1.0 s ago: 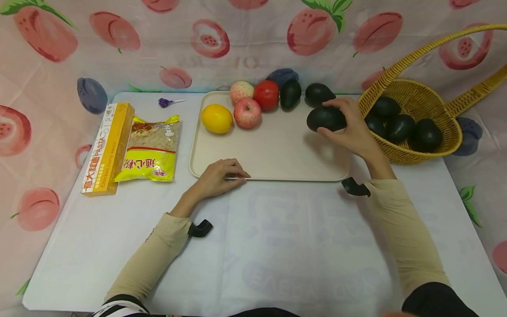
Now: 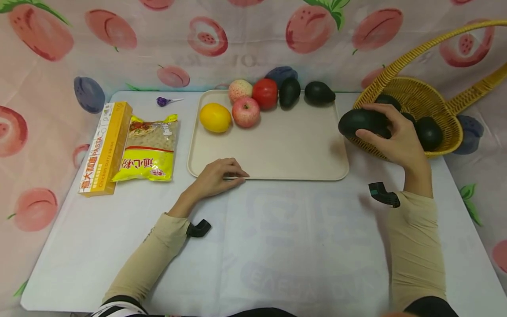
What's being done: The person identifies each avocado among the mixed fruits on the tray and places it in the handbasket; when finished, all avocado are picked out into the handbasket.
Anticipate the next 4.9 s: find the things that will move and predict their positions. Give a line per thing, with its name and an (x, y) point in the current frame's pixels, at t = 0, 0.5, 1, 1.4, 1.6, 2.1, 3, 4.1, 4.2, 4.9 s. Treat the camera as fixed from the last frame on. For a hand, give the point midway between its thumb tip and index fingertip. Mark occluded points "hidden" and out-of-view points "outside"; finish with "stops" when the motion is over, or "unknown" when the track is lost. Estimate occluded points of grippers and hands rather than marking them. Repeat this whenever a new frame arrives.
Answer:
dark green avocado: (364, 124) (391, 124) (407, 130) (405, 133) (403, 134) (401, 135) (405, 137) stops
right hand: (362, 121) (393, 119) (408, 123) (402, 128) (399, 129) (398, 130) (401, 119) (348, 114) (342, 114) (322, 100)

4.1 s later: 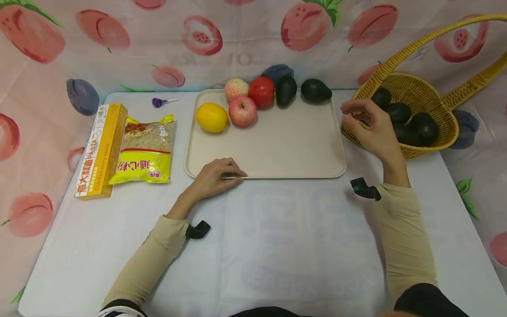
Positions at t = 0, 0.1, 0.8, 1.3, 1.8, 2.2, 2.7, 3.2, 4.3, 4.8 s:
dark green avocado: (315, 91) (315, 91) (315, 91) (314, 90) (313, 90) (312, 90) (307, 93) (309, 97) (329, 105) (352, 105)
right hand: (345, 112) (338, 112) (318, 98) (314, 87) (315, 88) (314, 88) (303, 91) (305, 94) (325, 106) (348, 102)

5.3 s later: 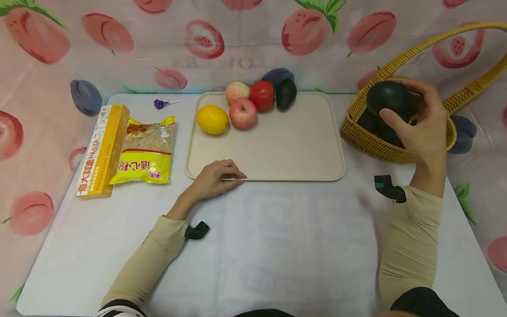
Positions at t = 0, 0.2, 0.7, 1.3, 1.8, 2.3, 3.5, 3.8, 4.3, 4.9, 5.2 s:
dark green avocado: (391, 101) (401, 99) (414, 98) (424, 98) (421, 97) (416, 98) (405, 109) stops
right hand: (391, 98) (403, 96) (418, 95) (426, 94) (422, 91) (416, 93) (411, 102) (412, 101) (399, 105) (381, 114) (364, 124)

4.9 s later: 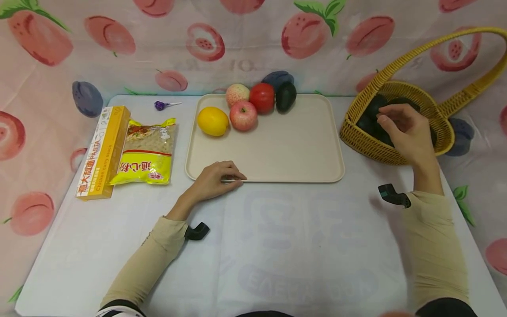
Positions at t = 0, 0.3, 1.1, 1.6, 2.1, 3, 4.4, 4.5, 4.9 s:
dark green avocado: (285, 97) (285, 97) (285, 97) (285, 97) (285, 97) (286, 97) (295, 99) (297, 100) (304, 104)
right hand: (380, 116) (363, 125) (326, 126) (316, 112) (306, 100) (292, 91) (299, 93) (301, 95) (307, 99)

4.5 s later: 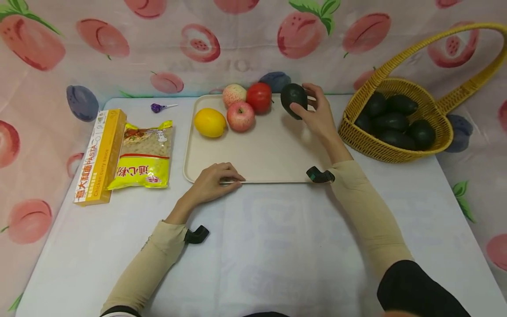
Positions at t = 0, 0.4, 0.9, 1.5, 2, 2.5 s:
dark green avocado: (294, 100) (301, 105) (313, 115) (337, 117) (371, 124) (388, 122)
right hand: (298, 94) (304, 99) (315, 111) (343, 116) (378, 121) (394, 118)

